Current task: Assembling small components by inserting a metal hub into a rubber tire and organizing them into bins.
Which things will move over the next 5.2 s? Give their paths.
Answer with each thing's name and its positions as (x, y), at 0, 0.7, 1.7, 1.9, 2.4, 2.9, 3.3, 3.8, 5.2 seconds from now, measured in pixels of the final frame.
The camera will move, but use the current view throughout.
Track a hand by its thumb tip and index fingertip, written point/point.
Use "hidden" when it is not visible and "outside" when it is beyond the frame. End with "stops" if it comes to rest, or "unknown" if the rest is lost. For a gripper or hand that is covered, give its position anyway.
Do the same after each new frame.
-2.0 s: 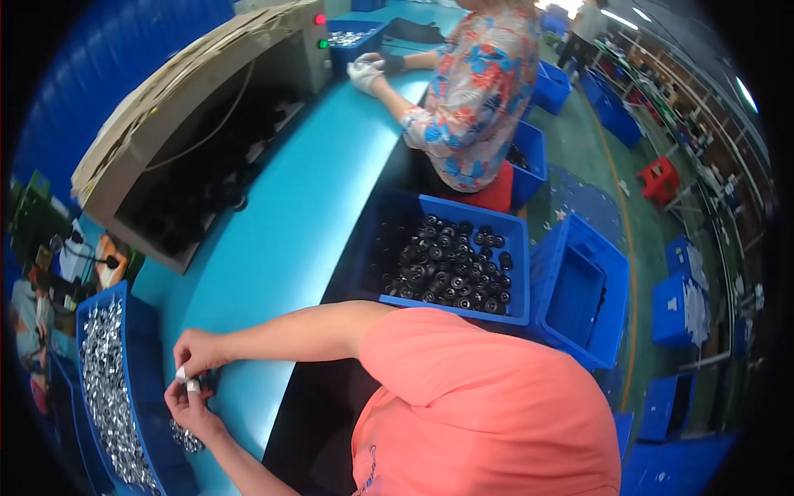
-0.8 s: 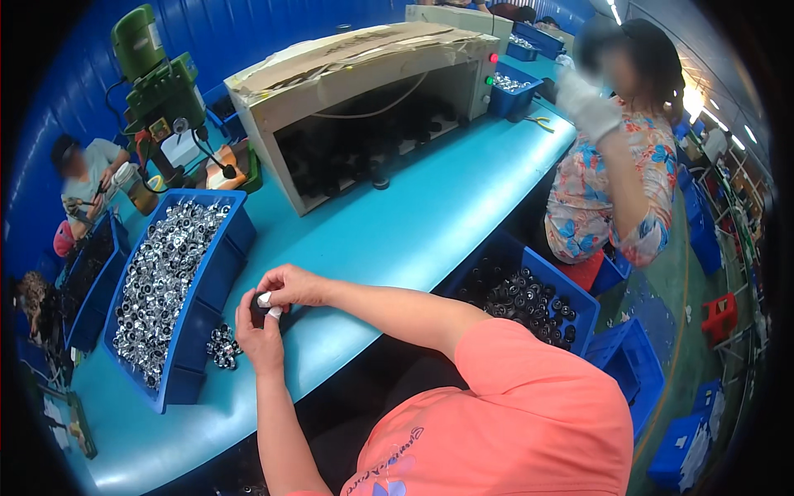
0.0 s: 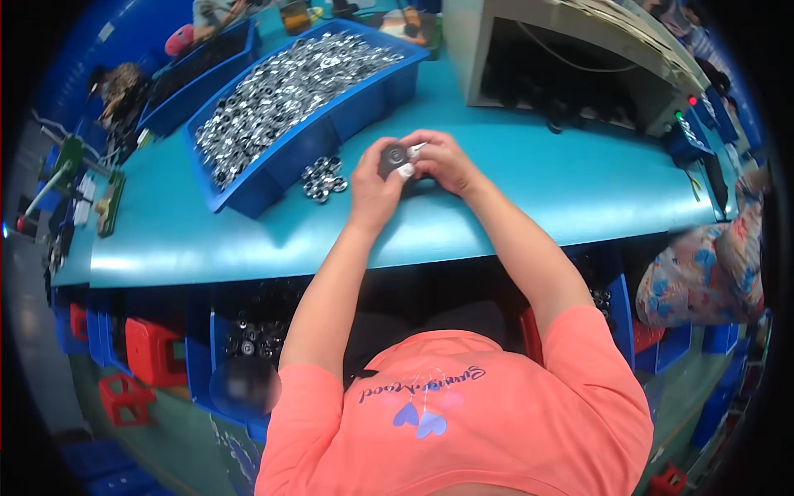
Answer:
black rubber wheel with metal hub: (396, 159) (351, 197) hidden hidden hidden hidden hidden hidden hidden
small pile of metal hubs: (323, 179) (323, 179) (358, 172) (351, 164) (351, 164) (351, 164) (351, 164) (351, 164) hidden
handful of metal hubs: hidden hidden hidden hidden (304, 101) (301, 94) (370, 96) (402, 146) (378, 140)
left hand: (402, 168)/(391, 143) (367, 209)/(349, 190) (352, 174)/(348, 147) (289, 125)/(260, 110) (318, 113)/(309, 91) (311, 109)/(312, 100) (378, 108)/(382, 91) (403, 154)/(395, 131) (382, 169)/(381, 143)
right hand: (414, 151)/(400, 147) (412, 141)/(400, 140) (404, 157)/(398, 153) (393, 159)/(389, 154) (394, 160)/(391, 156) (395, 157)/(392, 155) (410, 134)/(409, 132) (418, 123)/(420, 118) (429, 117)/(428, 112)

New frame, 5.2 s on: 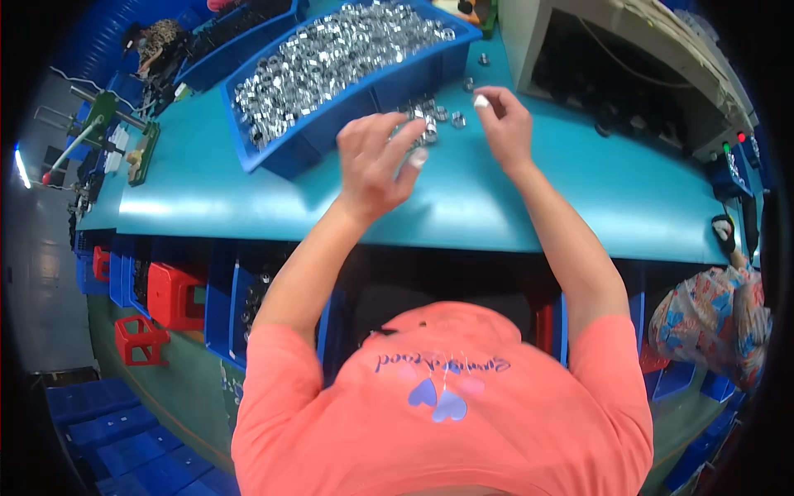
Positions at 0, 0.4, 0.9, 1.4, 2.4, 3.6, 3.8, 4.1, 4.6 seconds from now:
double handful of metal hubs: hidden hidden (338, 45) (349, 44) (468, 126) (434, 147) (442, 139) stops
left hand: (419, 153)/(419, 127) (303, 40)/(288, 27) (326, 34)/(318, 29) (321, 27)/(322, 26) (464, 97)/(462, 89) (377, 160)/(388, 137) (388, 113)/(395, 77) (352, 98)/(356, 87) (339, 101)/(344, 96)
right hand: (475, 101)/(475, 96) (361, 13)/outside (334, 28)/(343, 20) (334, 21)/(341, 21) (471, 103)/(472, 97) (459, 103)/(471, 75) (477, 102)/(475, 77) (469, 58)/(462, 39) (454, 59)/(450, 47)

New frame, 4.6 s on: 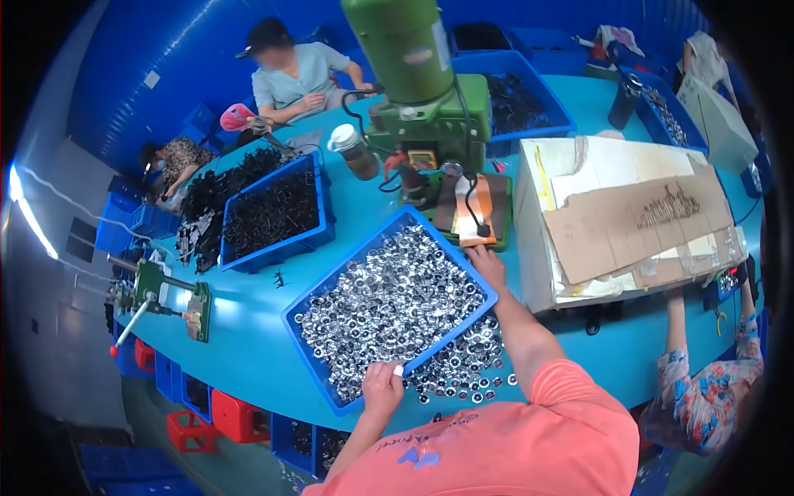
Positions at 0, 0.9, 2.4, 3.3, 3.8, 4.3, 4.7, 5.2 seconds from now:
double handful of metal hubs: hidden (404, 322) (502, 339) (485, 346) (476, 349) (480, 351) (477, 358) (484, 357)
left hand: (396, 370)/(398, 366) (370, 336)/(350, 324) (490, 341)/(486, 327) (458, 366)/(457, 350) (421, 404)/(425, 392) (432, 397)/(439, 384) (409, 400)/(407, 387) (428, 402)/(404, 386)
right hand: (472, 266)/(467, 252) (450, 311)/(440, 290) (512, 346)/(514, 331) (487, 350)/(485, 335) (484, 273)/(477, 256) (488, 315)/(486, 302) (496, 364)/(491, 348) (481, 418)/(466, 413)

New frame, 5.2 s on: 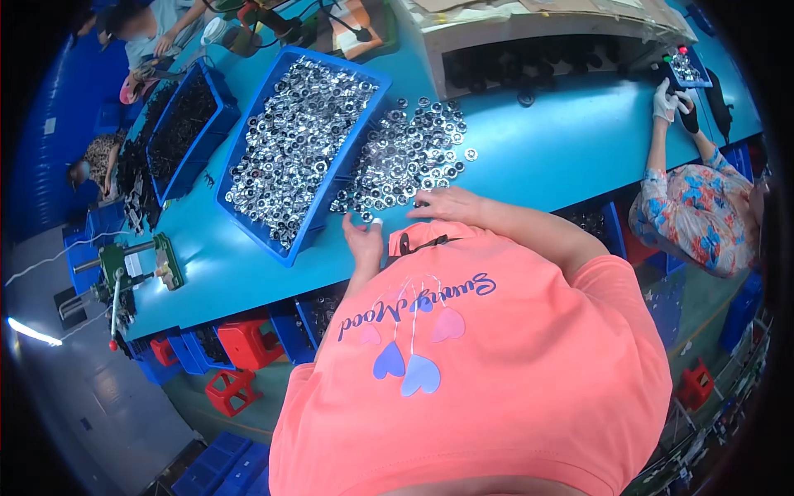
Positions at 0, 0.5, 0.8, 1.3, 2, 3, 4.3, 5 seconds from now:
double handful of metal hubs: (407, 149) (424, 143) (450, 150) stops
heap of black rubber tires: (524, 71) (524, 71) (524, 71) (524, 71) (524, 71) (529, 67) (572, 55) (542, 56)
left hand: (377, 224)/(349, 217) (378, 220)/(363, 202) (436, 207)/(439, 194) (463, 247)/(473, 242) (493, 237)/(499, 230) (524, 63)/(522, 48) (574, 54)/(561, 28) (527, 72)/(529, 49)
right hand: (431, 219)/(412, 217) (409, 180)/(395, 172) (471, 213)/(464, 206) (488, 274)/(490, 266) (517, 282)/(519, 275) (588, 175)/(589, 165) (586, 177)/(589, 166) (572, 155)/(577, 147)

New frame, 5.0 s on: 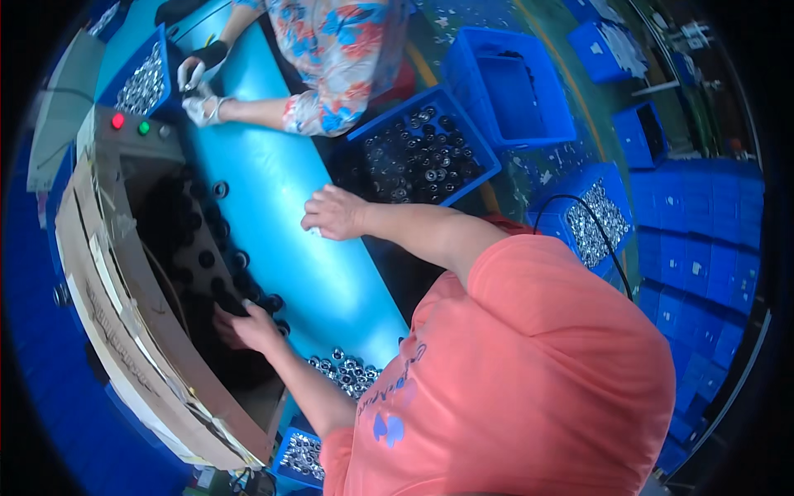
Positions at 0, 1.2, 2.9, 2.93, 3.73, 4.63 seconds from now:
heap of black rubber tires: (223, 298) (248, 295) hidden hidden hidden hidden
large blue bin of black tires: (511, 87) (511, 87) (520, 73) (518, 73) (506, 102) (511, 89)
small empty blue bin: (509, 94) (509, 94) (509, 94) (509, 94) (507, 90) (536, 44)
left hand: (246, 302)/(221, 306) (413, 283)/(413, 277) (523, 113)/(519, 112) (522, 113)/(518, 112) (501, 113)/(489, 115) (516, 134)/(509, 136)
right hand: (320, 234)/(309, 230) (512, 212)/(507, 212) (558, 127)/(556, 124) (556, 124)/(555, 120) (534, 116)/(536, 115) (557, 73)/(560, 72)

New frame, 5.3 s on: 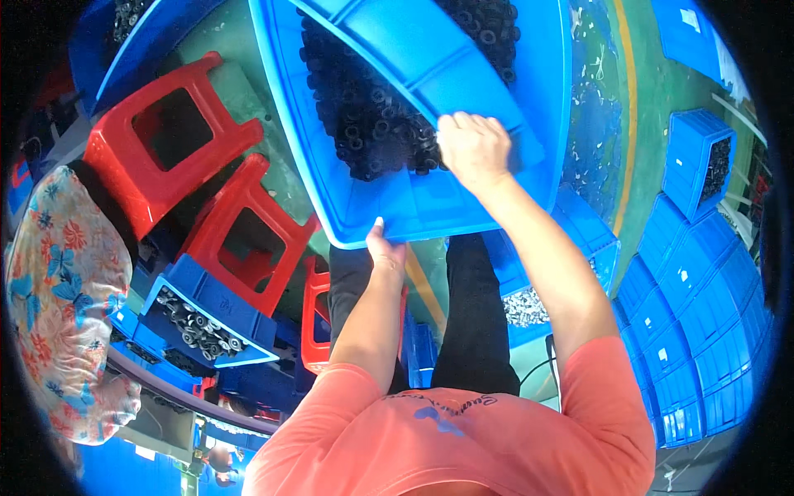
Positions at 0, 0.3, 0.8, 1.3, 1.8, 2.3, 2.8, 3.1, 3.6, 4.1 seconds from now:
large blue bin of black tires: (416, 105) (417, 95) (431, 75) (424, 78) (532, 28) (494, 39) (458, 37) (421, 63) (408, 53) (518, 68)
small empty blue bin: (422, 62) (447, 47) (468, 25) (463, 32) outside outside outside (513, 8) outside (611, 50)
left hand: (379, 219)/(386, 213) (385, 220)/(386, 214) (394, 227)/(386, 219) (402, 210)/(401, 211) (471, 108)/(459, 122) (436, 191)/(423, 192) (409, 198)/(386, 188) (387, 204)/(376, 198) (301, 103)/(274, 102) (442, 93)/(421, 91)
right hand: (445, 132)/(448, 135) (466, 121)/(473, 115) (488, 114)/(492, 106) (477, 118)/(485, 115) outside (551, 35)/(545, 23) (551, 52)/(556, 48) (496, 98)/(512, 103) (485, 67)/(537, 21) (609, 109)/(645, 82)

